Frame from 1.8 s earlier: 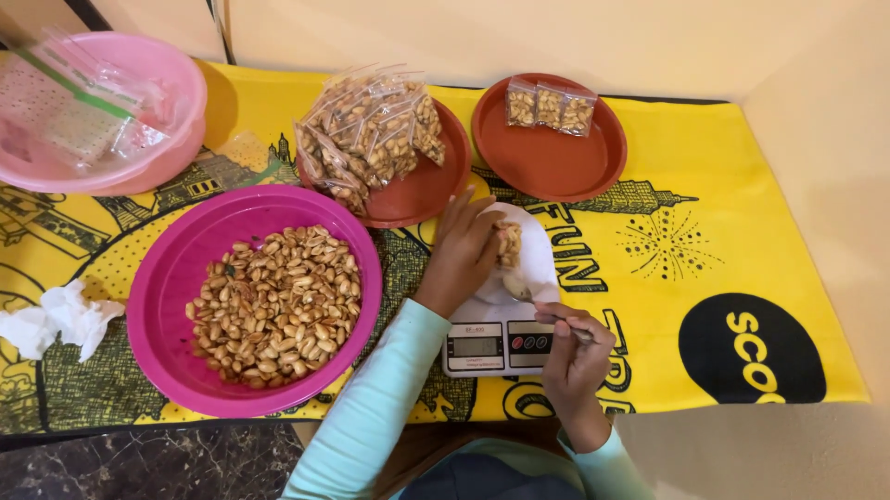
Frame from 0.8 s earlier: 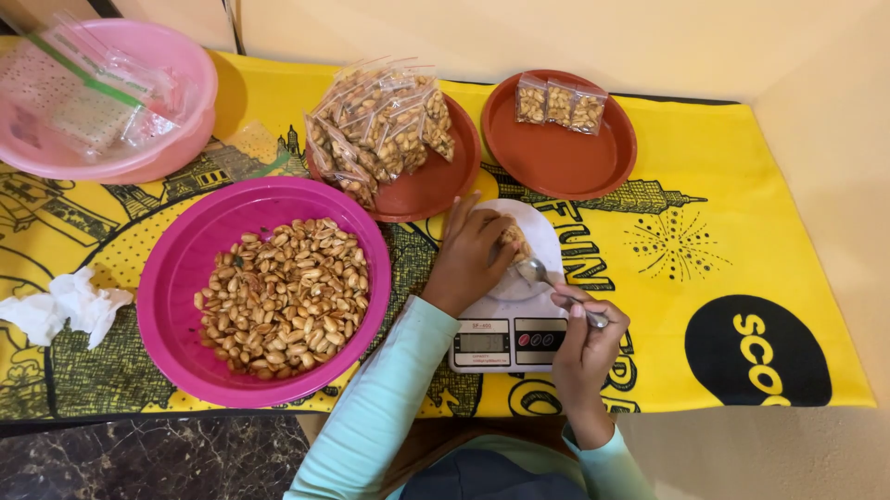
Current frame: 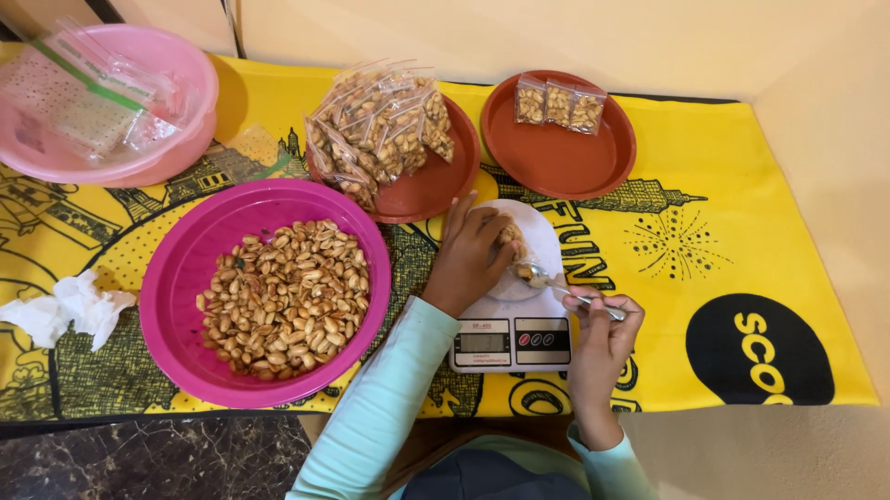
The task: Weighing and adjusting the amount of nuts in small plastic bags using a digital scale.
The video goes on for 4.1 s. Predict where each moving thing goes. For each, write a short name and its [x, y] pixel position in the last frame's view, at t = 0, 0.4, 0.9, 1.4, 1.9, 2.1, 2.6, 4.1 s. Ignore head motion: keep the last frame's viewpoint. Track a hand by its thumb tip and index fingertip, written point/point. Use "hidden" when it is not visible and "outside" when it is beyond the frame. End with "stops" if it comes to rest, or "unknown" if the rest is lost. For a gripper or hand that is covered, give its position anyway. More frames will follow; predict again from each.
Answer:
metal spoon: [569, 292] [570, 291] [576, 292] [567, 290] [564, 287] [565, 287] [567, 285] [387, 307]
right hand: [601, 303]/[606, 303] [606, 303]/[612, 303] [614, 302]/[619, 301] [594, 302]/[598, 300] [596, 296]/[598, 290] [595, 294]/[598, 288] [598, 294]/[602, 288] [425, 339]/[407, 331]

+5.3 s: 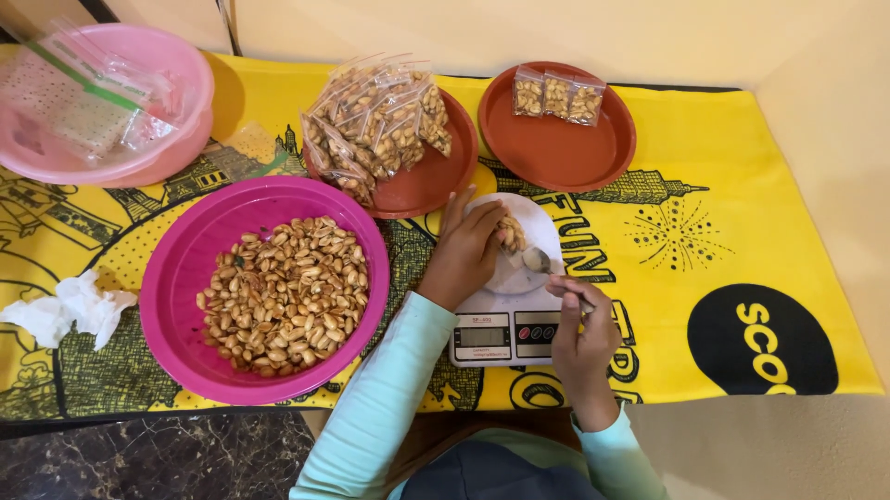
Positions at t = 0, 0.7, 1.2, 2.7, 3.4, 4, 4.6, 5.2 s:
metal spoon: [558, 282] [561, 271] [570, 275] [615, 286] [460, 310] [522, 280] [571, 275] [564, 273]
right hand: [574, 293]/[567, 284] [585, 287]/[575, 280] [604, 291]/[595, 281] [671, 293]/[662, 283] [504, 332]/[494, 319] [575, 314]/[550, 295] [607, 286]/[595, 274] [606, 283]/[590, 269]

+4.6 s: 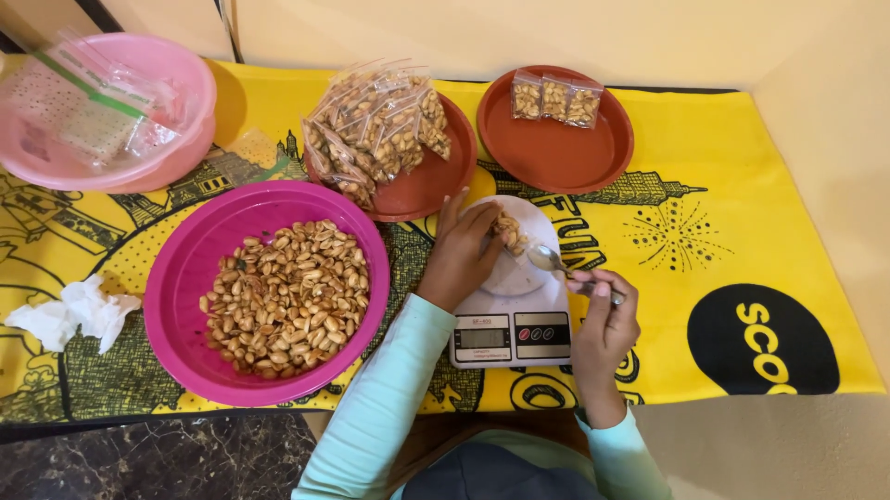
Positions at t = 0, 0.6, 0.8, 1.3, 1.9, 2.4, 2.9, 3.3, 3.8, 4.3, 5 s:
metal spoon: [572, 275] [564, 273] [565, 272] [572, 269] [596, 281] [578, 286] [365, 320] [359, 328] [331, 330] stops
right hand: [607, 285]/[595, 272] [606, 282]/[589, 268] [602, 277]/[586, 263] [619, 276]/[605, 263] [650, 284]/[634, 272] [636, 292]/[618, 277] [384, 351]/[362, 340] [388, 368]/[373, 344] [554, 283]/[545, 268] [563, 289]/[534, 276] [541, 319]/[538, 311]

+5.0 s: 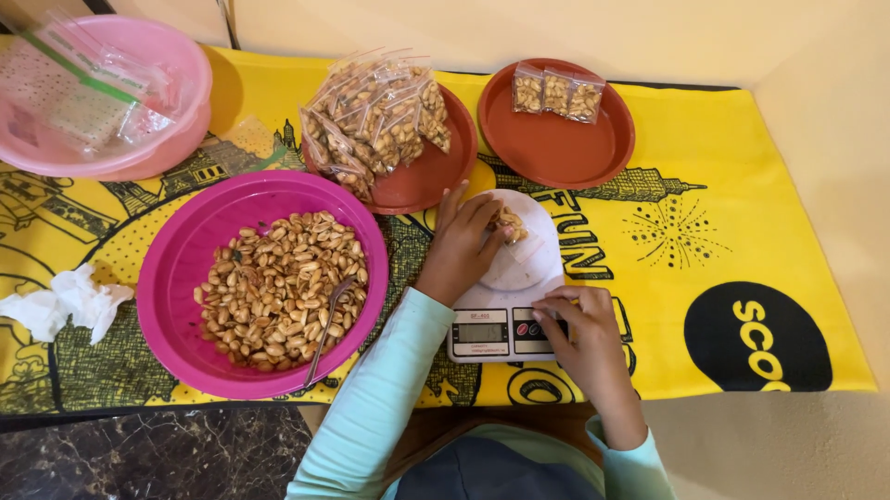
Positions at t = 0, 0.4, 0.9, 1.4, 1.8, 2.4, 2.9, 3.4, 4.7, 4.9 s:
right hand: [540, 314]/[538, 306] [575, 300]/[568, 290] [563, 298]/[576, 283] [594, 294]/[595, 278] [573, 308]/[581, 290] [592, 299]/[599, 277] [581, 300]/[595, 280] [577, 301]/[581, 277] [595, 284]/[611, 269] [598, 283]/[612, 269]

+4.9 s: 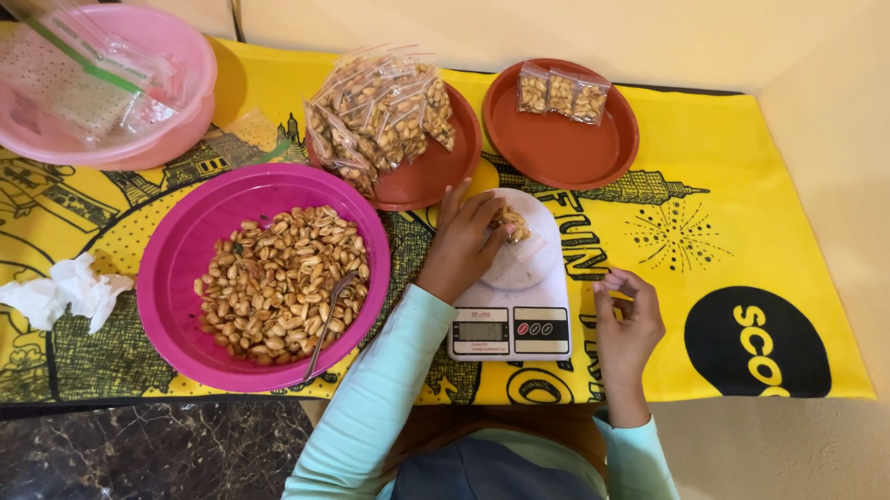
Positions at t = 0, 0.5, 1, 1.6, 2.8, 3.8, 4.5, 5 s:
metal spoon: [331, 318] [331, 318] [342, 315] [603, 272] [556, 261] [581, 265] [611, 279] [494, 302]
right hand: [602, 284]/[616, 270] [379, 364]/[358, 342] [342, 370]/[325, 357] [665, 267]/[656, 260] [578, 280]/[569, 272] [628, 280]/[619, 264] [668, 296]/[659, 278] [546, 318]/[543, 302]

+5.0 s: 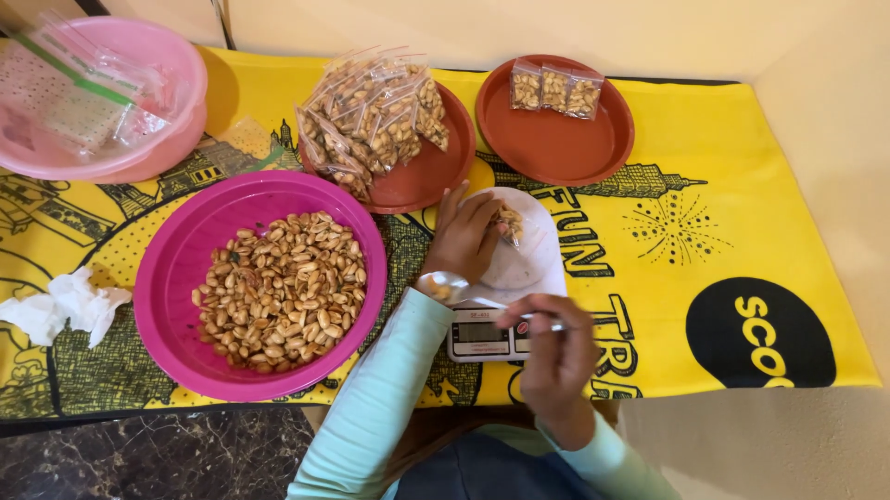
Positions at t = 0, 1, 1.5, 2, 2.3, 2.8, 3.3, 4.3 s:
metal spoon: [489, 303] [599, 269] [570, 258] [567, 257] [570, 256] [592, 262] [611, 270] [606, 281]
right hand: [539, 319]/[536, 303] [642, 273]/[641, 259] [607, 269]/[606, 255] [609, 266]/[604, 247] [617, 264]/[611, 247] [642, 266]/[636, 249] [670, 271]/[665, 253] [667, 284]/[664, 263]

